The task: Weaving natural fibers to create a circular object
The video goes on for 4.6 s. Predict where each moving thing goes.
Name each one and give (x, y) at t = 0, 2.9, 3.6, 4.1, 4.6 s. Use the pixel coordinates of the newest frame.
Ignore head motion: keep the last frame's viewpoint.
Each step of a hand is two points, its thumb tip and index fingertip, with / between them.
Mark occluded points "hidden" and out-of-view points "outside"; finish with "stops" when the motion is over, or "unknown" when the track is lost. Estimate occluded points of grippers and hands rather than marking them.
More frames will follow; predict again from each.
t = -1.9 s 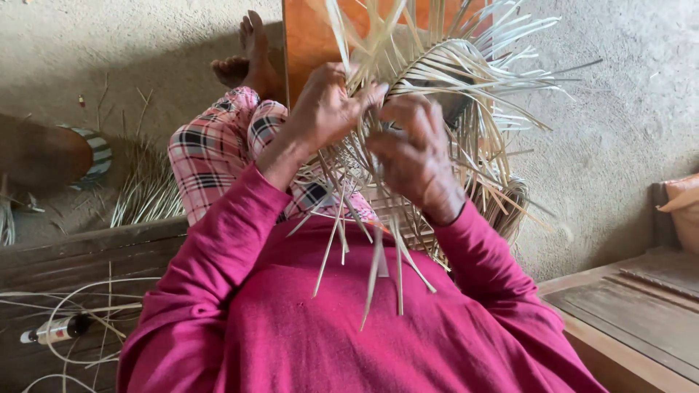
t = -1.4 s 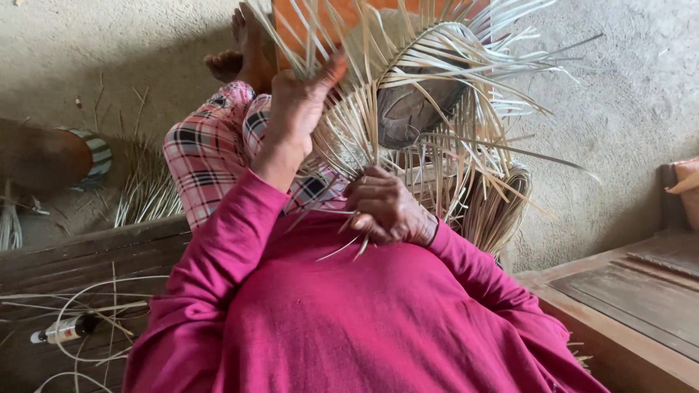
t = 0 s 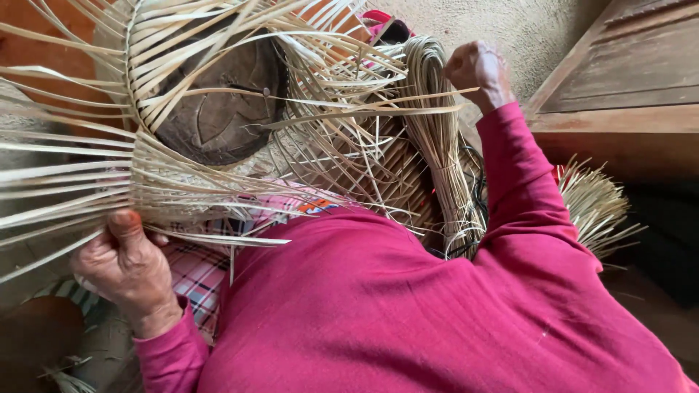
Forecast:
partly woven circular straw piece: (202, 120) (122, 157) (116, 161) (93, 167) (87, 164)
left hand: (121, 216)/(140, 244) (110, 277)/(120, 279) (128, 340)/(154, 343) (158, 317)/(178, 326) (119, 272)/(123, 277)
right hand: (456, 50)/(460, 73) (191, 128)/(172, 145) unknown

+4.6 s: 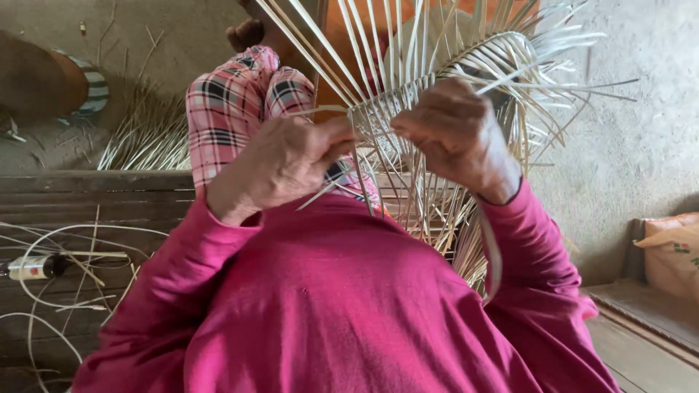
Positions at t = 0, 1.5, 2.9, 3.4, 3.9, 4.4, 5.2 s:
partly woven circular straw piece: (442, 87) (447, 85) (452, 88) (459, 89) (469, 85) (476, 87) (460, 85)
left hand: (341, 142)/(343, 147) (348, 121)/(344, 134) (361, 107)/(364, 119) (352, 108)/(366, 91) (374, 103)/(376, 103) (369, 94)/(378, 103) (384, 92)/(380, 110)
right hand: (411, 111)/(398, 118) (410, 107)/(389, 99) (359, 111)/(367, 107) (372, 72)/(370, 79) (365, 82)/(376, 85) (376, 91)/(377, 84) (385, 98)/(394, 98)

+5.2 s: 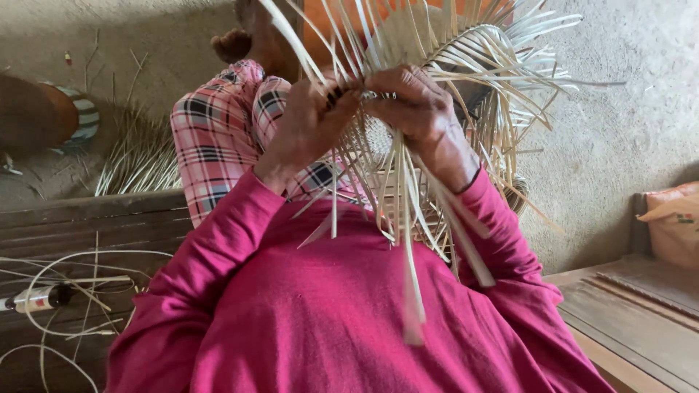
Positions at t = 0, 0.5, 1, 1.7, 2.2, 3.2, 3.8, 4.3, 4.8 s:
partly woven circular straw piece: (431, 82) (439, 82) (445, 83) (442, 81) (438, 80) (446, 83) (450, 101) (444, 99) (431, 83)
left hand: (358, 96)/(357, 114) (359, 87)/(366, 105) (355, 102)/(352, 109) (372, 82)/(367, 101) (368, 89)/(382, 82) (373, 88)/(371, 81) (388, 95)/(367, 82) (398, 82)/(386, 79) (402, 80)/(397, 76)
right hand: (359, 103)/(367, 102) (367, 104)/(370, 102) (369, 73)/(382, 79) (380, 89)/(381, 89) (387, 67)/(393, 77) (393, 71)/(400, 73) (414, 79)/(420, 75) (414, 77)/(410, 69) (401, 60)/(416, 70)

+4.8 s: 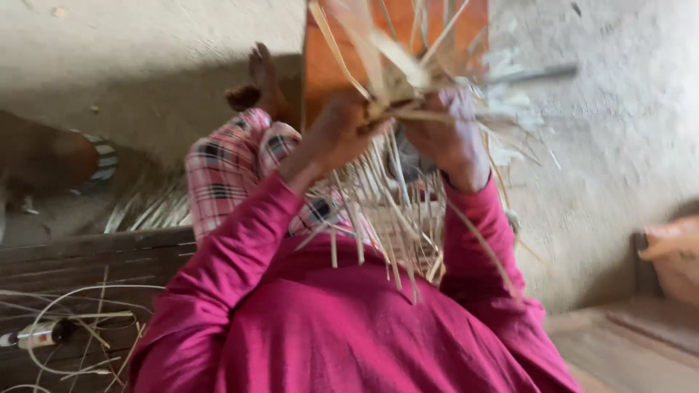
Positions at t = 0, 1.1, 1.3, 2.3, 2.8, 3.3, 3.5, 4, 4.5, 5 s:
partly woven circular straw piece: (415, 126) (420, 147) (416, 140) (428, 129) (429, 128) (428, 133) (431, 139) (420, 144) (429, 144) (429, 133)
left hand: (391, 124)/(386, 120) (395, 118)/(383, 109) (402, 113)/(389, 91) (403, 112)/(398, 107) (405, 113)/(397, 108) (405, 112)/(399, 122) (407, 115)/(387, 135) (390, 125)/(389, 116) (398, 126)/(394, 105) (401, 128)/(369, 117)
right hand: (389, 107)/(402, 115) (373, 216)/(380, 215) (414, 132)/(404, 133) (413, 139)/(410, 148) (414, 131)/(413, 145) (407, 198)/(399, 174) (433, 218)/(429, 210) (450, 239)/(444, 240) (438, 250)/(435, 258) (607, 208)/(613, 208)

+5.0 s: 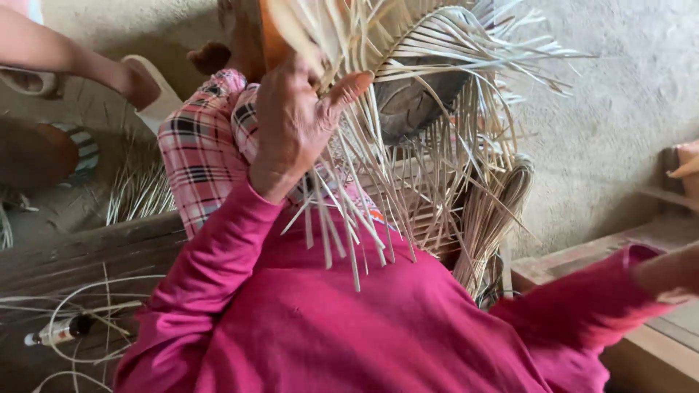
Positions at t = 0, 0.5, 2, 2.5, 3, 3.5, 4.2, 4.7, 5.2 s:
partly woven circular straw piece: (404, 82) (379, 87) (370, 97) (380, 89) (382, 82) (398, 80) (386, 83) (382, 85) (379, 92)
left hand: (367, 80)/(328, 70) (255, 77)/(255, 88) (295, 134)/(288, 149) (290, 126)/(286, 141) (294, 125)/(282, 148) (291, 120)/(285, 134) (290, 117)/(283, 127) (297, 120)/(290, 130) (281, 132)/(294, 124)
right hand: (635, 148)/(643, 147) (310, 114)/(298, 118) (306, 90)/(316, 99) (340, 72)/(345, 100) (386, 87)/(404, 77) (362, 101)/(388, 108) (360, 105)/(387, 118) (336, 127)/(320, 105) (284, 89)/(305, 102)

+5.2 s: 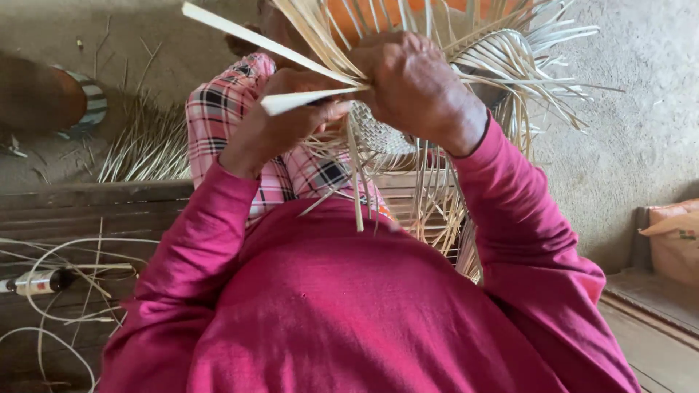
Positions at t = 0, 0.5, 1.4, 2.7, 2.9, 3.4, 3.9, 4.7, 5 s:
partly woven circular straw piece: (442, 93) (436, 95) (451, 87) (453, 82) (453, 87) (455, 85) (451, 86) (464, 91) (466, 88)
left hand: (340, 113)/(354, 108) (350, 112)/(354, 112) (358, 114)/(358, 114) (368, 95)/(367, 109) (372, 97)/(371, 102) (379, 100)/(390, 88) (381, 95)/(388, 96) (385, 94)/(382, 96) (385, 85)/(397, 71)
right hand: (353, 73)/(371, 89) (352, 88)/(354, 91) (361, 116)/(358, 109) (369, 99)/(376, 98) (363, 64)/(375, 70) (384, 65)/(385, 77) (385, 65)/(383, 72) (378, 66)/(394, 81) (392, 63)/(396, 75)

